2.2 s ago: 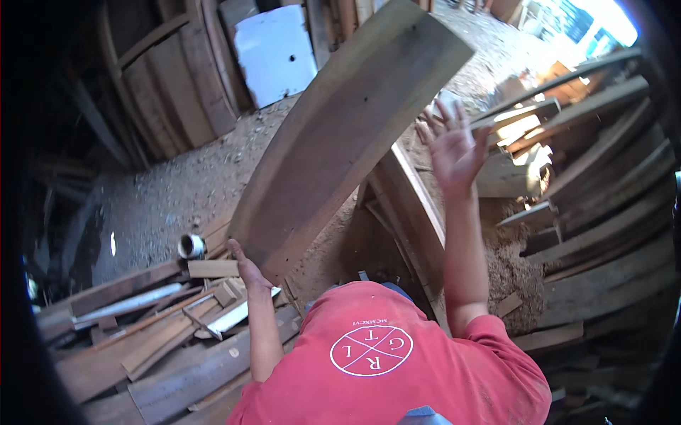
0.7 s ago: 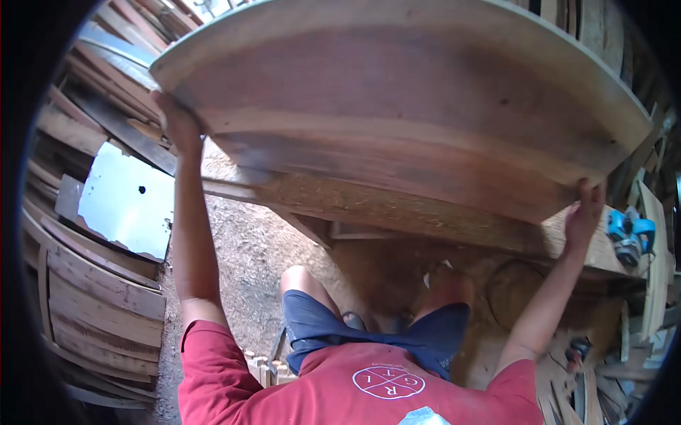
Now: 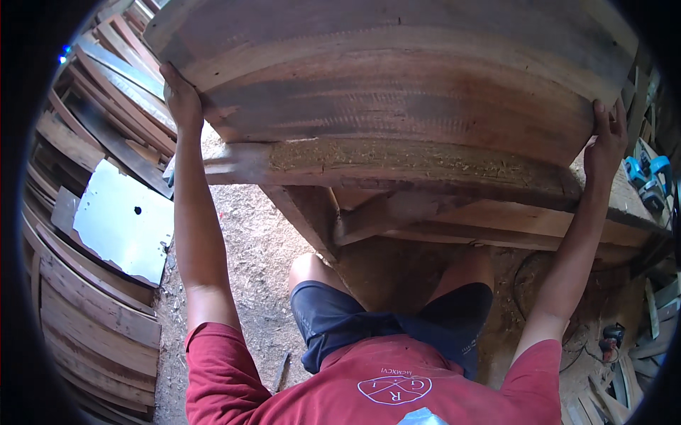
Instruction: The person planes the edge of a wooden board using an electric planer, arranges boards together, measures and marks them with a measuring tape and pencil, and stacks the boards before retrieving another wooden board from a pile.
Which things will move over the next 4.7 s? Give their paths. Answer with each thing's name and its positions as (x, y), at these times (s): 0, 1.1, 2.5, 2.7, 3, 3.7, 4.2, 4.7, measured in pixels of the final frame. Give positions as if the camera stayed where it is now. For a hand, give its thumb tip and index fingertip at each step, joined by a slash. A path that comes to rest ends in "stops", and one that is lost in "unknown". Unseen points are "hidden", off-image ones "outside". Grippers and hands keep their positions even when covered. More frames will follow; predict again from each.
purplish wooden board with pale edges: (394, 19) (348, 22) (326, 7) (354, 8) (363, 10) outside outside (418, 2)
right hand: (597, 99)/(605, 91) (610, 115)/(610, 87) unknown

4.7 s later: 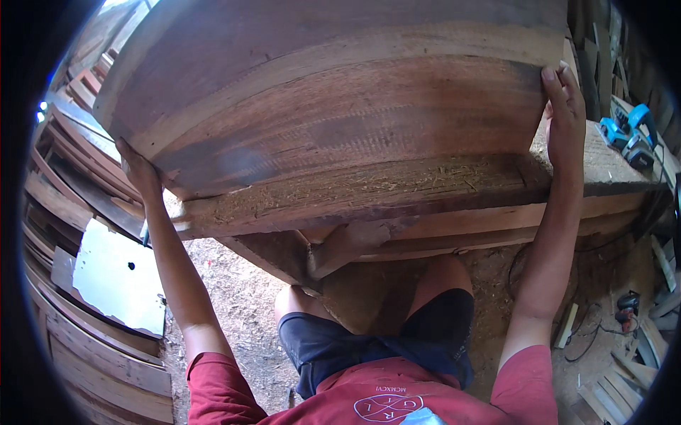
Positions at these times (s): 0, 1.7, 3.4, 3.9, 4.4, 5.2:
purplish wooden board with pale edges: (309, 23) (267, 32) (346, 25) (357, 18) (340, 23) hidden
left hand: (118, 142)/(130, 135) (143, 133)/(152, 122) (148, 156)/(147, 144) (154, 156)/(151, 144) (141, 145)/(147, 138) (238, 145)/(233, 91)
right hand: (549, 67)/(538, 58) (132, 322)/(94, 293) unknown

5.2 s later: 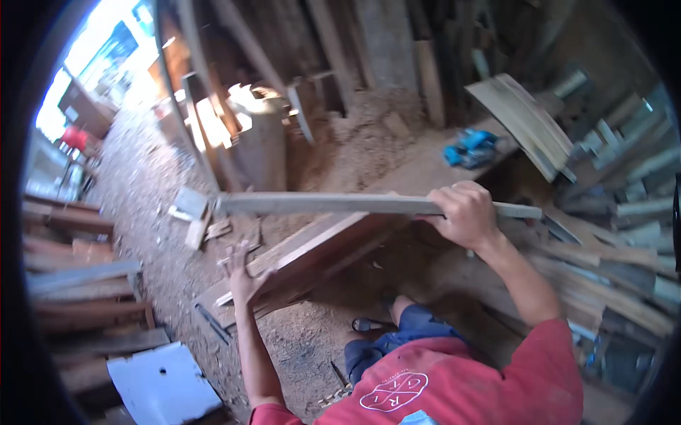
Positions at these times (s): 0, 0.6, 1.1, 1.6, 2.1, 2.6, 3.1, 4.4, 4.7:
purplish wooden board with pale edges: (378, 204) (553, 265) (553, 244) (567, 239) (564, 235) (589, 211) (590, 104) (553, 91) (551, 91)
tan wooden board with dark streak: (314, 255) (359, 190) (514, 86) (548, 102) (546, 108) (541, 113) (543, 106) stops
left hand: (272, 271)/(241, 243) (334, 217)/(321, 219) (502, 77)/(504, 70) (549, 98)/(551, 96) (551, 110)/(552, 109) (551, 123)/(550, 111) (548, 124)/(542, 113) stops
right hand: (422, 216)/(438, 203) (524, 309)/(528, 313) (527, 288)/(525, 299) (542, 270)/(540, 283) (556, 259)/(554, 272) (590, 233)/(589, 247) (599, 134)/(602, 139) (550, 119)/(556, 115) unknown

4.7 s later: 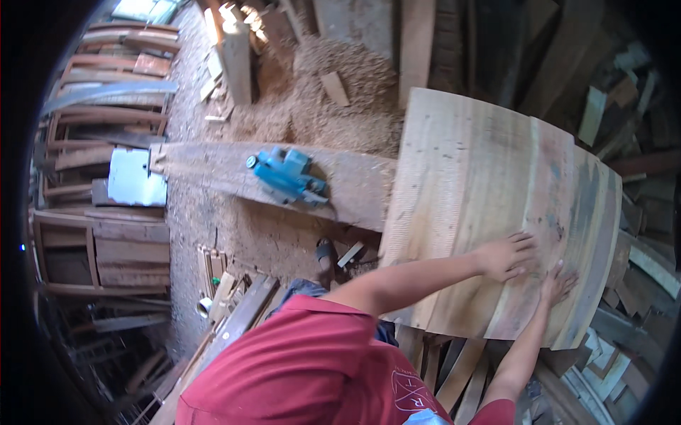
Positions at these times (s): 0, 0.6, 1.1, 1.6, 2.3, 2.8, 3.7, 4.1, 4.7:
green tape measure: hidden (215, 277) (215, 277) (215, 277) (215, 277) (215, 277) (179, 231) (161, 249) (162, 259)
left hand: (520, 271)/(537, 253) (268, 289)/(269, 285) (305, 332)/(312, 333) (254, 280)/(258, 278) (256, 290)/(263, 291) (227, 273)/(231, 278) (195, 232)/(198, 227) (179, 254)/(174, 230) (192, 251)/(199, 244)

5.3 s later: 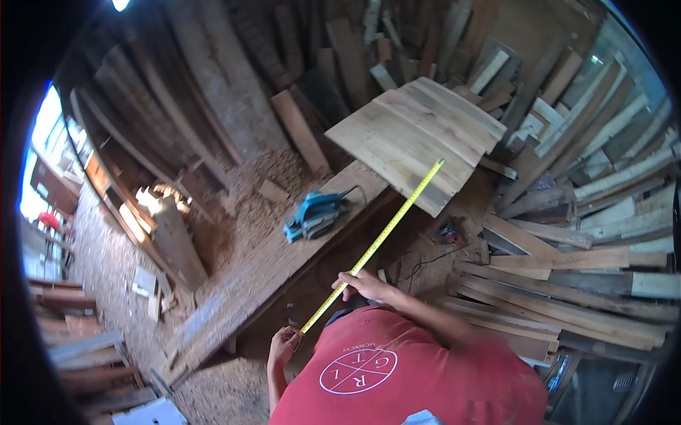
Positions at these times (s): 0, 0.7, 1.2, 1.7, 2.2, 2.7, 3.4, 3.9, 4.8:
green tape measure: (295, 338) (347, 212) (359, 188) (357, 188) (364, 183) (359, 190) (364, 183) (369, 176) (388, 184)
left hand: (300, 335)/(300, 337) (349, 210)/(348, 213) (360, 191)/(358, 195) (356, 192)/(353, 195) (365, 184)/(362, 186) (360, 191)/(357, 194) (368, 181)/(357, 187) (375, 173)/(354, 183) (392, 177)/(389, 183)
right hand: (340, 276)/(334, 286) (438, 180)/(432, 181) (437, 180)/(432, 183) (454, 176)/(450, 178) (448, 170)/(445, 173) (447, 173)/(443, 177) (452, 181)/(449, 184) (468, 191)/(465, 194) (473, 242)/(469, 243)

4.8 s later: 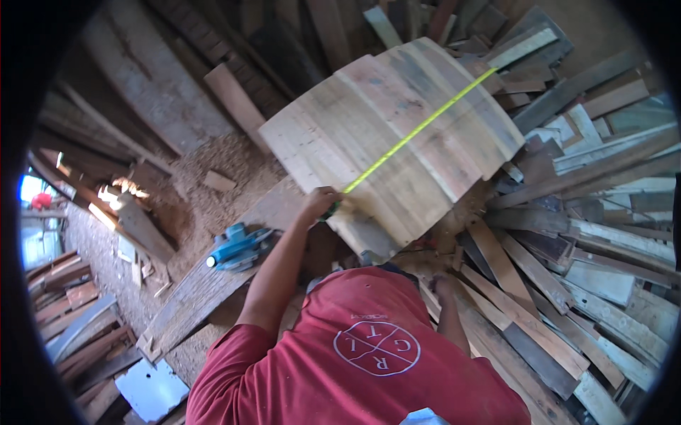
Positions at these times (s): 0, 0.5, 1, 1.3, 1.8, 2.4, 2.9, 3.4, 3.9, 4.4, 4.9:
dark blue pencil: hidden hidden hidden outside (427, 276) (334, 194) (334, 200) (344, 204) (338, 201) (341, 203) (333, 212)
green tape measure: (332, 207) (288, 291) (258, 323) (239, 332) (200, 276) (198, 285) stops
left hand: (338, 198)/(336, 203) (294, 284)/(292, 286) (261, 320)/(261, 321) (236, 324)/(238, 324) (206, 277)/(192, 268) (249, 211)/(242, 202) (276, 186)/(267, 187) (277, 188)/(270, 187) stops

